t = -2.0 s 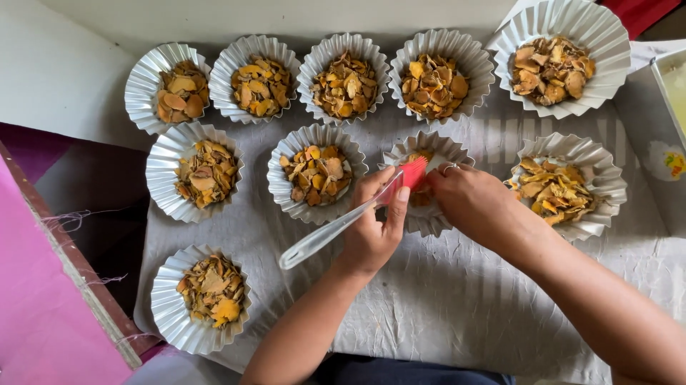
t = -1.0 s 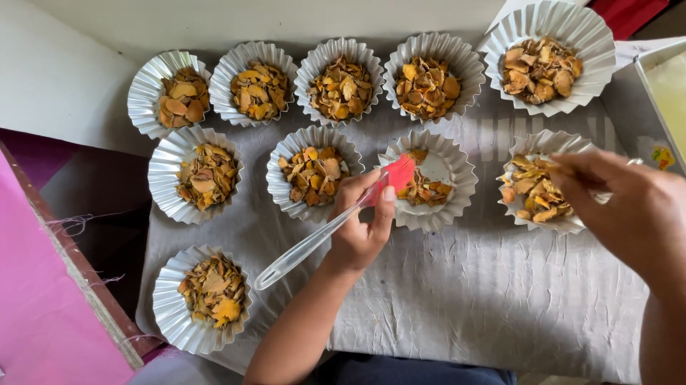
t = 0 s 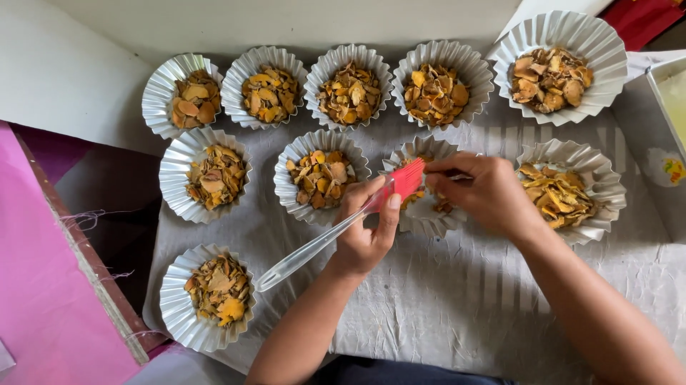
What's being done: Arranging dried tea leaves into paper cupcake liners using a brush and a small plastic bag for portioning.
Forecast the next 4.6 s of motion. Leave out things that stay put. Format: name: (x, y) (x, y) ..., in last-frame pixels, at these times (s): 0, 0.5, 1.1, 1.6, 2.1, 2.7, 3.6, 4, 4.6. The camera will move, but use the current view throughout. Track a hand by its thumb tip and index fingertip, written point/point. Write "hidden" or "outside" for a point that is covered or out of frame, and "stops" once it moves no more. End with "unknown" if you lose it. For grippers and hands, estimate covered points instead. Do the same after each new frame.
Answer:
red silicone brush with clear handle: (347, 221) (364, 219) (350, 217) (357, 215) (345, 207) (353, 226) (359, 216) (365, 214) (342, 211)
left hand: (395, 197)/(380, 177) (406, 201)/(396, 181) (389, 193)/(376, 171) (389, 188)/(378, 162) (385, 186)/(367, 158) (396, 206)/(383, 181) (402, 198)/(392, 173) (400, 189)/(390, 163) (382, 190)/(363, 161)
right hand: (429, 185)/(426, 171) (445, 176)/(441, 167) (514, 193)/(519, 173) (425, 187)/(421, 177) (398, 194)/(405, 181) (430, 182)/(427, 168) (569, 184)/(570, 170) (436, 212)/(445, 199) (404, 194)/(411, 198)

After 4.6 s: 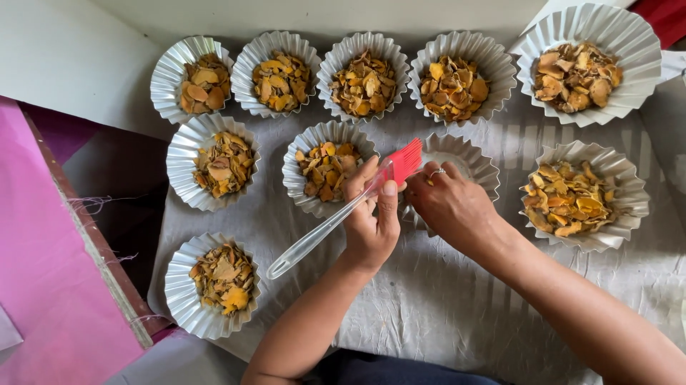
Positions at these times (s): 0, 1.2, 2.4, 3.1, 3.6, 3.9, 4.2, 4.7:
red silicone brush with clear handle: (350, 206) (365, 209) (357, 204) (370, 211) (364, 209) (366, 212) (362, 210) (353, 207)
left hand: (393, 187)/(375, 156) (408, 199)/(402, 170) (400, 188)/(384, 156) (408, 198)/(398, 170) (405, 196)/(396, 167) (398, 191)/(387, 163) (396, 186)/(383, 157) (390, 190)/(366, 159)
right hand: (414, 191)/(421, 195) (589, 200)/(587, 174) (413, 201)/(422, 187) (451, 186)/(450, 168) (589, 198)/(592, 173) (450, 202)/(450, 188) (425, 185)/(432, 183) (401, 192)/(415, 186)

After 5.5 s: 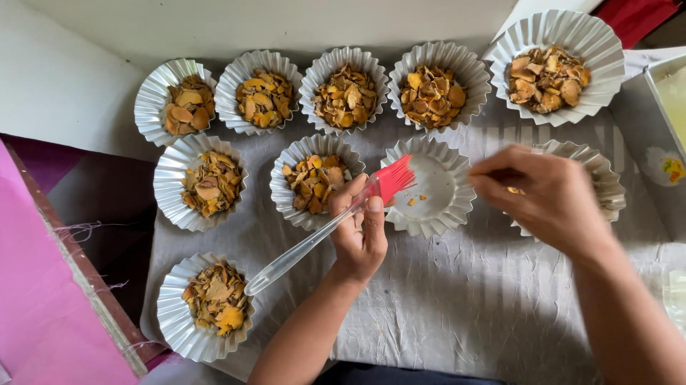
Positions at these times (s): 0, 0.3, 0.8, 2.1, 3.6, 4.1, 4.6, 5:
red silicone brush with clear handle: (338, 220) (336, 227) hidden (379, 83) stops
fluted metal cup: (428, 186) (428, 186) (428, 186) (450, 202) (667, 360) stops
fluted metal cup: (565, 190) (565, 190) (579, 191) (580, 210) (494, 201) (485, 193) (461, 188) (461, 188)
small clear plastic bag: hidden hidden hidden hidden hidden hidden (579, 221) (443, 224)
left hand: (378, 204)/(364, 177) (376, 209)/(362, 182) (316, 146)/(310, 139) (411, 233)/(418, 237) (468, 234)/(466, 233) (466, 231)/(461, 232) (520, 320)/(503, 218) (442, 264)/(449, 255)
right hand: (479, 187)/(477, 172) (577, 196)/(573, 178) (576, 237)/(578, 228) (574, 259)/(581, 243) unknown

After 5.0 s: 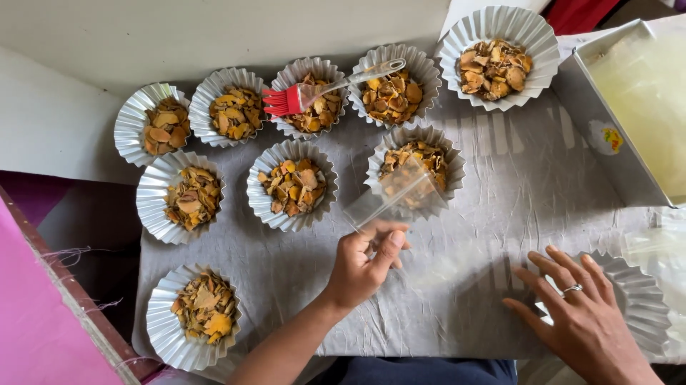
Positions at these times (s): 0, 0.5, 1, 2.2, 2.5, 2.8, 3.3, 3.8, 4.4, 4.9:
fluted metal cup: (415, 171) (415, 171) (415, 171) (415, 171) (410, 170) (398, 178) (398, 170) stops
small clear plastic bag: (399, 203) (459, 248) (459, 247) (449, 260) (543, 229) (499, 181) (484, 165) (479, 160) (473, 159) (465, 160)
left hand: (400, 239)/(409, 232) (443, 269)/(444, 250) (401, 274)/(419, 250) (410, 272)/(427, 255) (407, 225)/(413, 211) (387, 217)/(392, 220) (417, 216)/(409, 191) (402, 178)/(418, 159) (414, 179)/(416, 158) (432, 167)/(426, 139)
right hand: (516, 310)/(519, 272) (437, 305)/(536, 207) (417, 276)/(494, 196) (414, 291)/(425, 242) (508, 269)/(546, 194) (493, 230)/(496, 144) (476, 208)/(470, 127) (471, 198)/(466, 120) (463, 199)/(454, 121) (449, 200)/(444, 120)

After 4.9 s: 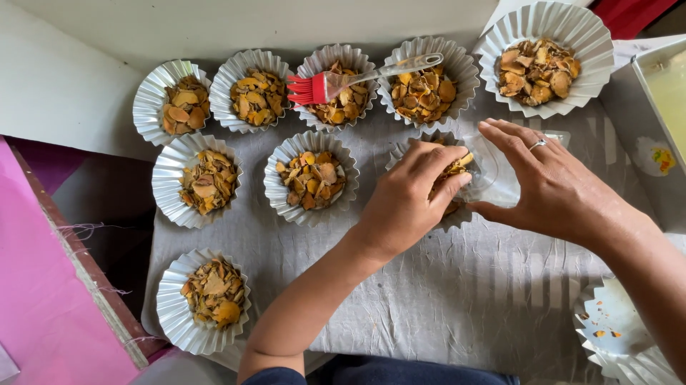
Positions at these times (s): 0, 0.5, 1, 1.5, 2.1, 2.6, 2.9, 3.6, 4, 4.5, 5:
small clear plastic bag: (499, 171) (499, 173) (499, 173) (536, 175) (517, 180) (507, 170) (498, 168) (493, 176) (524, 174) (512, 190) (499, 195)
left hand: (465, 177)/(462, 147) (465, 176)/(465, 145) (443, 171)/(461, 158) (437, 208)/(449, 158) (414, 177)/(437, 173) (431, 180)/(434, 166) (451, 183)/(446, 158) (454, 177)/(492, 153) (450, 262)/(452, 257) (409, 262)/(424, 268) (472, 204)/(473, 179)
right hand: (477, 211)/(481, 126) (476, 209)/(480, 127) (483, 219)/(485, 129) (528, 230)/(546, 122) (506, 221)/(512, 136) (475, 205)/(485, 131) (472, 204)/(482, 130) (478, 215)/(482, 126) (511, 223)/(532, 129) (500, 233)/(513, 150) (488, 242)/(496, 146)

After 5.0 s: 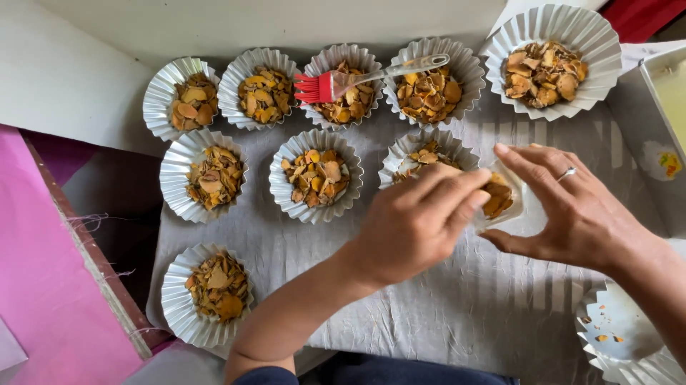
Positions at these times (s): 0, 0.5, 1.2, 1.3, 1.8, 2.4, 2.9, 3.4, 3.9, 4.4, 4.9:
small clear plastic bag: (504, 195) (527, 185) (515, 181) (510, 181) (493, 176) (502, 174) (532, 174) (527, 178) (518, 176) (508, 177) (502, 176)
left hand: (477, 202)/(478, 177) (416, 189)/(434, 166) (430, 196)/(441, 171) (439, 196)/(441, 170) (459, 195)/(469, 170) (460, 181)/(491, 174) (439, 207)/(448, 165) (442, 198)/(455, 166) (441, 176)/(464, 169) (454, 180)/(464, 169) (467, 179)/(484, 169)
right hand: (492, 242)/(502, 146) (516, 223)/(535, 139) (506, 222)/(514, 138) (502, 222)/(509, 137) (475, 216)/(481, 131) (487, 213)/(496, 126) (522, 223)/(547, 126) (515, 219)/(529, 133) (508, 214)/(520, 132) (496, 217)/(505, 129) (490, 214)/(497, 129)

